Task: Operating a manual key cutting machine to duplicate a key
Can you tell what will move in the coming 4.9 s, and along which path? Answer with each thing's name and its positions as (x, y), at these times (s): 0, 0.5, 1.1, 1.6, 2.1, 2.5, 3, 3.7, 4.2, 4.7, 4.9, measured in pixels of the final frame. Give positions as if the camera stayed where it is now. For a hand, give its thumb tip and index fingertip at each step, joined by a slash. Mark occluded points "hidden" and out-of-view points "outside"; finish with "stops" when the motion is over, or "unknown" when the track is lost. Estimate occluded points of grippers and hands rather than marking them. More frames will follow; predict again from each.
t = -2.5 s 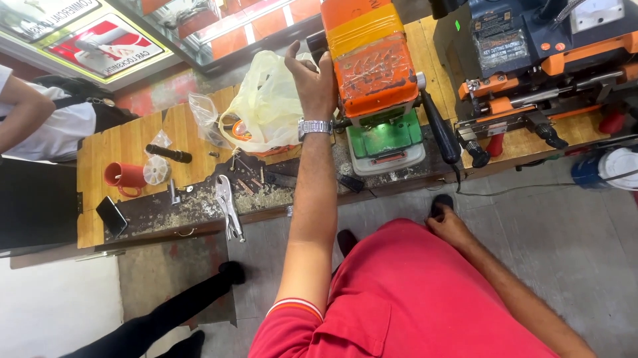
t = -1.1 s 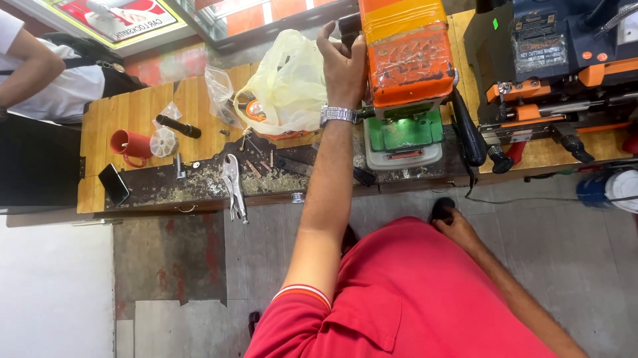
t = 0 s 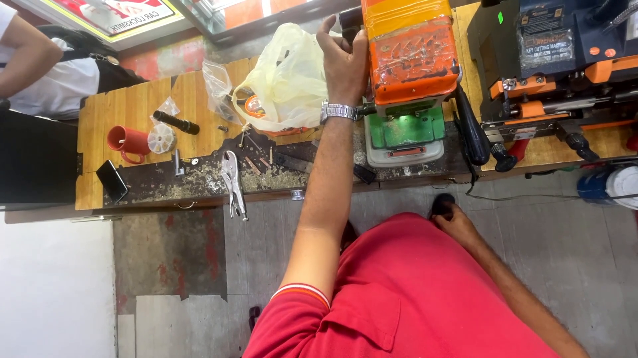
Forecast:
right hand: (435, 216)/(445, 203) (435, 218)/(445, 206) (437, 219)/(446, 206) (435, 217)/(443, 204) (439, 222)/(448, 208) (443, 226)/(450, 213) (438, 221)/(448, 208) stops

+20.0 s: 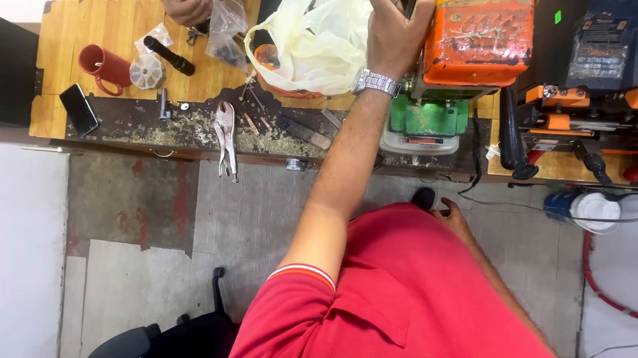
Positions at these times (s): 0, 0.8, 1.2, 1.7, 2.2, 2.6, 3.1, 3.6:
left hand: outside/(403, 10) (427, 1)/(401, 5) outside outside outside (403, 18)/outside (391, 22)/outside (425, 19)/outside
right hand: (432, 209)/(444, 199) (433, 209)/(442, 199) (434, 210)/(442, 200) (431, 209)/(433, 199) (533, 156)/(520, 145) (531, 96)/(522, 92) (466, 50)/(460, 33) (463, 56)/(460, 47)

